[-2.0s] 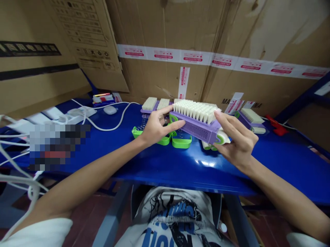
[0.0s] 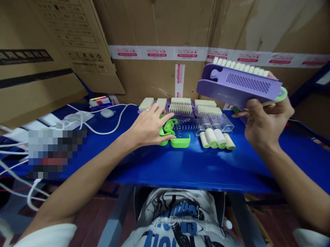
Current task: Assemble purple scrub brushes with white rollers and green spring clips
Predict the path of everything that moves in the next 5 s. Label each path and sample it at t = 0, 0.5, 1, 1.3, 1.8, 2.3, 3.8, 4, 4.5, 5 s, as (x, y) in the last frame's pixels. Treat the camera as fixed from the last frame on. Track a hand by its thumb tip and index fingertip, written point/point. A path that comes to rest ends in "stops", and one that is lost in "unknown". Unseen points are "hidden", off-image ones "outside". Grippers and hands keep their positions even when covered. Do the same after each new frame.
purple scrub brush: (240, 82) (201, 111) (197, 141) (194, 143) (192, 146) (190, 146) (186, 151) (187, 151) (183, 123) (169, 76)
white roller with green ends: (280, 95) (239, 114) (226, 132) (197, 124) (196, 127) (194, 128) (230, 138) stops
left hand: (174, 137)/(173, 115) (189, 149)/(189, 111) (196, 166)/(211, 129) (189, 157)/(181, 117) (188, 158)/(180, 123) (188, 158)/(181, 127) (183, 157)/(173, 124) (184, 157)/(174, 124) (171, 116)/(164, 104) (153, 95)/(167, 102)
right hand: (248, 98)/(265, 71) (211, 127)/(224, 96) (202, 151)/(198, 120) (183, 139)/(193, 127) (185, 136)/(189, 130) (185, 135)/(186, 128) (230, 145)/(224, 132) (230, 145)/(224, 133) (229, 131)/(228, 106) (155, 109)/(156, 55)

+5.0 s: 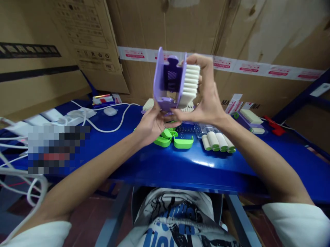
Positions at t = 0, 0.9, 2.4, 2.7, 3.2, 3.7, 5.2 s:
purple scrub brush: (175, 81) (230, 109) (227, 111) stops
purple scrub brush: (251, 120) (251, 120) (251, 120) (251, 120) (251, 120) (252, 120) (165, 99)
clear plastic cover: (258, 130) (258, 130) (258, 130) (258, 130) (258, 130) (258, 131) (255, 116)
white roller with green ends: (258, 130) (258, 130) (258, 130) (258, 130) (259, 131) (259, 131) (191, 109)
green spring clip: (236, 116) hidden hidden hidden hidden hidden (137, 95)
left hand: (162, 98)/(173, 106) (150, 111)/(146, 106) (147, 108)/(147, 105) (149, 108)/(148, 105) (151, 110)/(148, 105) (150, 109)/(148, 105) (158, 105)/(155, 87)
right hand: (163, 111)/(167, 62) (226, 113)/(223, 103) (227, 114)/(223, 104) (227, 122)/(224, 117) (223, 120)/(221, 117) (244, 122)/(261, 113) (254, 94)/(247, 106)

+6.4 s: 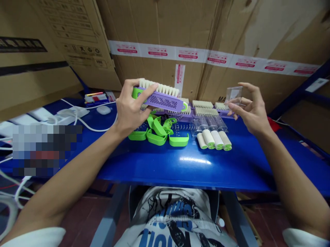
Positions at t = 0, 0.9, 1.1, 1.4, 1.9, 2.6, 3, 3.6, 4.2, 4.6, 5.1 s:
purple scrub brush: (161, 97) (162, 98) (169, 103) (194, 143) (182, 148) (137, 159) (157, 155) (155, 154) (183, 146) (182, 146) (176, 131)
clear plastic cover: (234, 97) (216, 116) (213, 116) stops
white roller with green ends: (185, 107) (186, 108) (193, 112) (219, 125) (201, 126) (193, 129) (187, 130) (188, 104) (222, 136) (219, 136) (215, 136)
green spring clip: (137, 93) (138, 94) (143, 99) hidden hidden hidden hidden hidden hidden hidden hidden
left hand: (154, 104)/(154, 85) (153, 104)/(155, 86) (162, 107)/(159, 87) (195, 155)/(185, 121) (192, 162)/(175, 124) (188, 153)/(184, 127) (181, 150)/(177, 128) (182, 155)/(175, 115) (181, 153)/(179, 116) (182, 153)/(181, 118) (178, 122)/(165, 114)
right hand: (225, 108)/(241, 84) (214, 119)/(212, 112) (213, 118)/(220, 91) (204, 153)/(205, 120) (199, 150)/(198, 129) (173, 136)/(175, 126) (169, 134)/(175, 132) (175, 88)/(183, 84) (220, 144)/(217, 128) (215, 143)/(212, 126) (211, 138)/(212, 114)

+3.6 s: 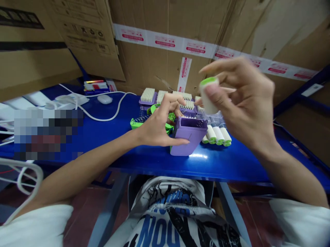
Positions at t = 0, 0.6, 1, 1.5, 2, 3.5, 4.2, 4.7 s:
purple scrub brush: (188, 136) (190, 136) (191, 136) (190, 121) (178, 88) (149, 69) (188, 86) (240, 113)
white roller with green ends: (210, 95) (225, 131) (222, 132) (218, 131) stops
green spring clip: hidden hidden hidden hidden (192, 87) (185, 120) (183, 126) (183, 126)
left hand: (189, 147)/(186, 107) (187, 145)/(187, 109) (188, 145)/(190, 111) (188, 114)/(173, 106) (166, 84)/(170, 90) (140, 66)/(141, 72) (164, 76)/(176, 93) (142, 91)/(138, 89)
right hand: (198, 78)/(201, 75) (223, 139)/(220, 124) (218, 138)/(215, 122) (216, 132)/(221, 109) (175, 107)/(175, 59) (188, 108)/(191, 116) (164, 106)/(179, 53) (241, 118)/(239, 105)

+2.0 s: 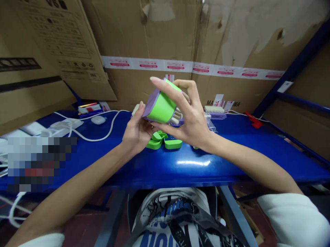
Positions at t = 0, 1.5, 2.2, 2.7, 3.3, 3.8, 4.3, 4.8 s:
purple scrub brush: (157, 104) (133, 91) (167, 101) (224, 115) (223, 117) stops
green spring clip: (164, 104) (172, 130) (172, 135) stops
left hand: (147, 103)/(153, 106) (124, 89)/(126, 94) (145, 96)/(158, 108) (132, 109)/(128, 107) (139, 112)/(134, 111) stops
right hand: (155, 121)/(147, 83) (174, 118)/(178, 125) (148, 121)/(153, 78) (226, 120)/(222, 109) (224, 122)/(220, 114) (217, 122)/(215, 113) unknown

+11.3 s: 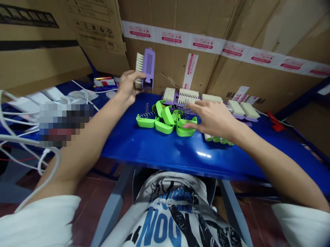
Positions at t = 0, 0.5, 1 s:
green spring clip: (187, 123) (191, 102) (192, 95)
purple scrub brush: (146, 69) (150, 69) (165, 76)
left hand: (145, 74)/(141, 71) (152, 67)/(157, 71) (166, 76)/(166, 79)
right hand: (185, 122)/(185, 112) (197, 107)/(191, 105) (199, 103)/(194, 98)

